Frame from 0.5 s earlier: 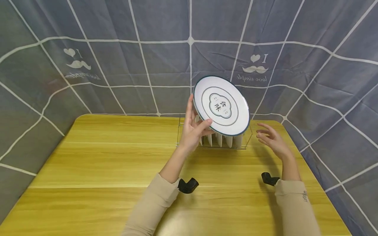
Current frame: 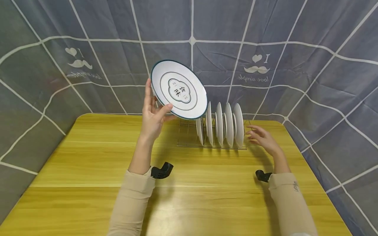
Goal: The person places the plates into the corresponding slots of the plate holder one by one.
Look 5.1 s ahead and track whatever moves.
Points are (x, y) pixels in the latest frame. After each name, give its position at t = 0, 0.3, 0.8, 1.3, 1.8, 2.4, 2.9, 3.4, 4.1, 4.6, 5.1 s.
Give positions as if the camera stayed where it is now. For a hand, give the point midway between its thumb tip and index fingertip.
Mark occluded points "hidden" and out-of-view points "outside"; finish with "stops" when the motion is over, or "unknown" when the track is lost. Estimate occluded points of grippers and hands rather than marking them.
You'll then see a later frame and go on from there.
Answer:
white plate with teal rim and Chinese characters: (179, 90) (170, 94) (185, 110) (192, 114) (192, 120) (191, 119) (183, 110) (183, 109) (183, 110) (184, 109) hidden
wire plate rack with plates: (214, 128) (214, 128) (214, 128) (214, 128) (214, 128) (214, 129) (202, 132) (197, 132) (198, 132) (198, 132) hidden
left hand: (158, 92) (156, 95) (178, 108) (192, 115) (193, 122) (190, 128) (172, 114) (169, 120) (212, 157) (213, 160) unknown
right hand: (248, 130) (247, 130) (247, 130) (247, 130) (247, 130) (246, 134) (226, 156) (222, 154) (228, 145) (226, 149) unknown

